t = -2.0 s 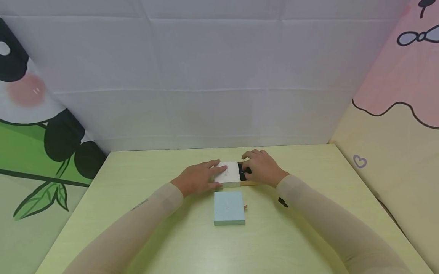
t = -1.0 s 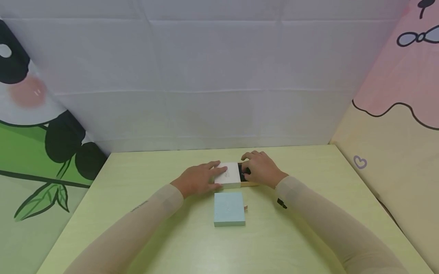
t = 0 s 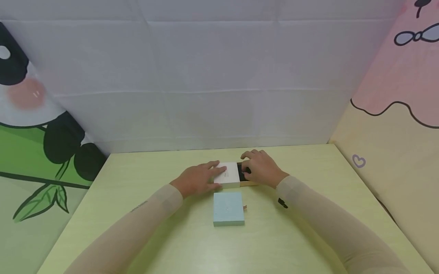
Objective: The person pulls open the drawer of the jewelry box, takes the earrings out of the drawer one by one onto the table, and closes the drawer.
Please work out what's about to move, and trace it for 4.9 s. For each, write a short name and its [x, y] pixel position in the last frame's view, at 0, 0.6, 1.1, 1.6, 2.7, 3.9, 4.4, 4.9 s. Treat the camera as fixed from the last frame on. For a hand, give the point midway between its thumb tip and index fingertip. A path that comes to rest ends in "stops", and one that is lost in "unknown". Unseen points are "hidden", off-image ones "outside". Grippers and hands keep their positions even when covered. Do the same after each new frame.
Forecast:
small stud earring: hidden hidden [245, 169] [247, 168] [254, 166] [265, 164] [270, 165] [273, 166]
right hand: [239, 172] [239, 171] [241, 170] [242, 169] [249, 167] [260, 165] [265, 165] [269, 167]

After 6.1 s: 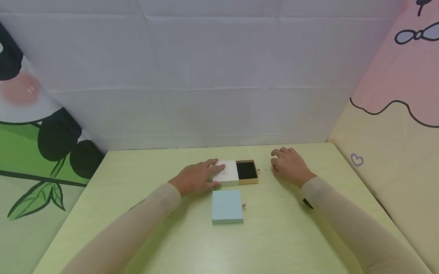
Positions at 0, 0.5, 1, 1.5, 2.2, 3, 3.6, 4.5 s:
right hand: [268, 168] [269, 168] [269, 168] [270, 168] [271, 168] [261, 166] [256, 168] [252, 169]

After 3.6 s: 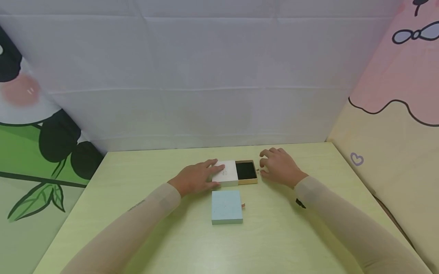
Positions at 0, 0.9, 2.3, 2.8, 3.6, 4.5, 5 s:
right hand: [256, 170] [253, 171] [252, 171] [251, 171] stops

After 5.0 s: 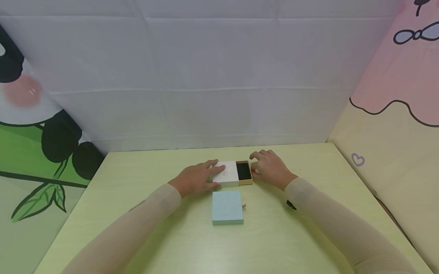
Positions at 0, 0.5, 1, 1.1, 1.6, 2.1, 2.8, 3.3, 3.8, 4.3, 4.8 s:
right hand: [248, 171] [246, 172] [245, 171] [244, 171] [243, 172] [242, 172] [238, 172] [234, 172] stops

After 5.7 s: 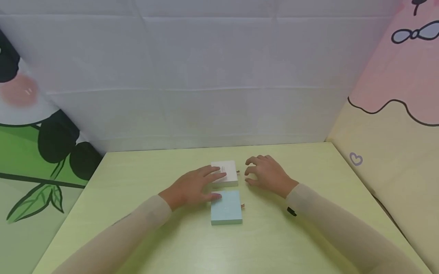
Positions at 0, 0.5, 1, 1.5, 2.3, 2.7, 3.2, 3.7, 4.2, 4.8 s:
left hand: [217, 184] [220, 200] [220, 208] stops
right hand: [240, 178] [239, 189] [239, 199] [237, 206] [237, 206] [237, 205] stops

